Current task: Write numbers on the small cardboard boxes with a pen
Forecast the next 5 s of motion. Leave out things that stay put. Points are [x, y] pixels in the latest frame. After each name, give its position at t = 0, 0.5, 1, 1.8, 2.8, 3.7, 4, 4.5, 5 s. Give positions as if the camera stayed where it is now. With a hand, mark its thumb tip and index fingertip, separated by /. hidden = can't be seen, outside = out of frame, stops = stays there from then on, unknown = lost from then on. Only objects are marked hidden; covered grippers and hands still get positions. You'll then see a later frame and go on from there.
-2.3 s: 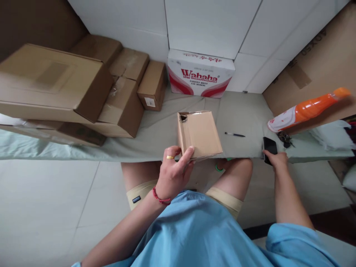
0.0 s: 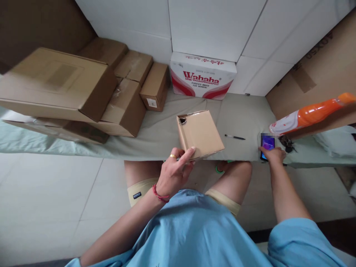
small square cardboard box: [200, 135] [200, 136] [213, 143] [211, 150] [238, 145] [273, 99] [276, 96] [270, 98] [271, 97]
left hand: [190, 161]/[194, 149] [172, 149]/[170, 138] [191, 151]/[190, 140] [205, 157]/[196, 144] [225, 175]/[230, 162] [181, 142]/[182, 141] stops
right hand: [258, 147]/[275, 148] [215, 158]/[224, 139] unknown

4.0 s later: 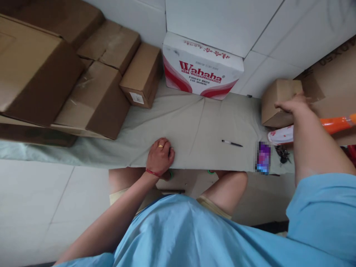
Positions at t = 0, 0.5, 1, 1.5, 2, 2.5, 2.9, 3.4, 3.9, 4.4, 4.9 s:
long narrow cardboard box: [141, 75] [141, 75] [141, 75] [141, 75] [145, 72] [163, 144] [190, 158] [212, 163] [207, 177] [204, 174] [194, 165]
left hand: [171, 149]/[173, 147] [172, 149]/[173, 147] [171, 149]/[173, 147] [153, 99]/[124, 83] [157, 98]/[135, 83] [124, 154]/[122, 155] [161, 155]/[159, 153] [182, 189]/[175, 147] [167, 163]/[184, 158] [169, 165]/[172, 160] [155, 155]/[163, 158]
right hand: [273, 101]/[302, 98] [274, 97]/[288, 105] [263, 100]/[269, 104] [207, 152]/[206, 147] [209, 151]/[206, 149] [210, 151]/[208, 150] [233, 162]/[221, 157] [251, 166]/[233, 159] [238, 165]/[229, 162] [241, 197]/[240, 167] [231, 177]/[234, 163]

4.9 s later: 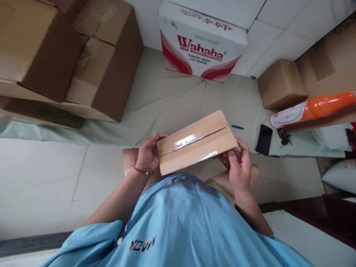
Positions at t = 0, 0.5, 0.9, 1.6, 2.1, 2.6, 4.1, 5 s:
long narrow cardboard box: [196, 143] [199, 145] [198, 136] [197, 142] [192, 149] [190, 144] [178, 139] [176, 137]
black and clear pen: [237, 127] [237, 127] [237, 127] [237, 127] [237, 127] [237, 127] [237, 127] [244, 129]
left hand: [158, 133]/[165, 137] [161, 138]/[164, 125] [164, 137]/[167, 132] [165, 138]/[164, 152] [161, 133]/[161, 145] unknown
right hand: [230, 152]/[234, 140] [234, 148]/[234, 147] [238, 148]/[237, 140] [236, 148]/[230, 144] [236, 161]/[230, 149] [235, 144]/[228, 137] [217, 144]/[215, 140] [240, 124]/[245, 130]

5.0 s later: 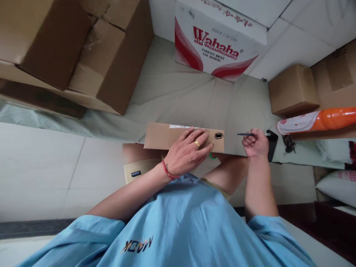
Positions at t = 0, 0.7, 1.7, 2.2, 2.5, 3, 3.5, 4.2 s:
black and clear pen: [251, 134] [245, 143] [236, 141] [238, 144] [232, 142] [231, 143] [234, 144] [237, 141]
right hand: [248, 128]/[253, 135] [228, 136]/[229, 135] [224, 133]/[224, 135] [228, 135]/[227, 137] [222, 134]/[222, 135] [221, 136]/[221, 138] [224, 137]/[224, 140] [230, 136]/[229, 138]

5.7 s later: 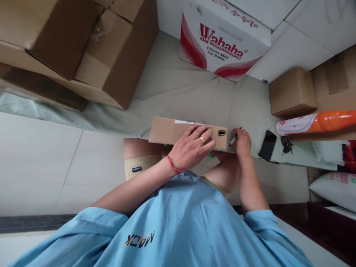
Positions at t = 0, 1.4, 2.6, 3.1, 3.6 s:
black smartphone: [268, 145] [259, 151] [246, 167] [262, 149] [271, 143]
left hand: [210, 145]/[212, 143] [209, 145]/[212, 142] [187, 143]/[184, 124] stops
right hand: [236, 135]/[232, 130] [248, 153]/[257, 154] [209, 165]/[235, 148] [241, 151]/[261, 149] [255, 143]/[268, 144]

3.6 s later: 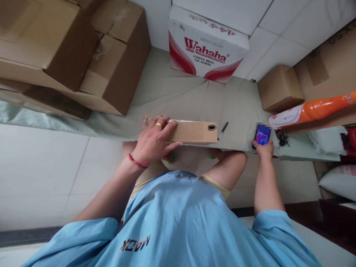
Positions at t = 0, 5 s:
long narrow cardboard box: [181, 131] [263, 92]
right hand: [251, 139]/[264, 139] [202, 132]/[200, 133]

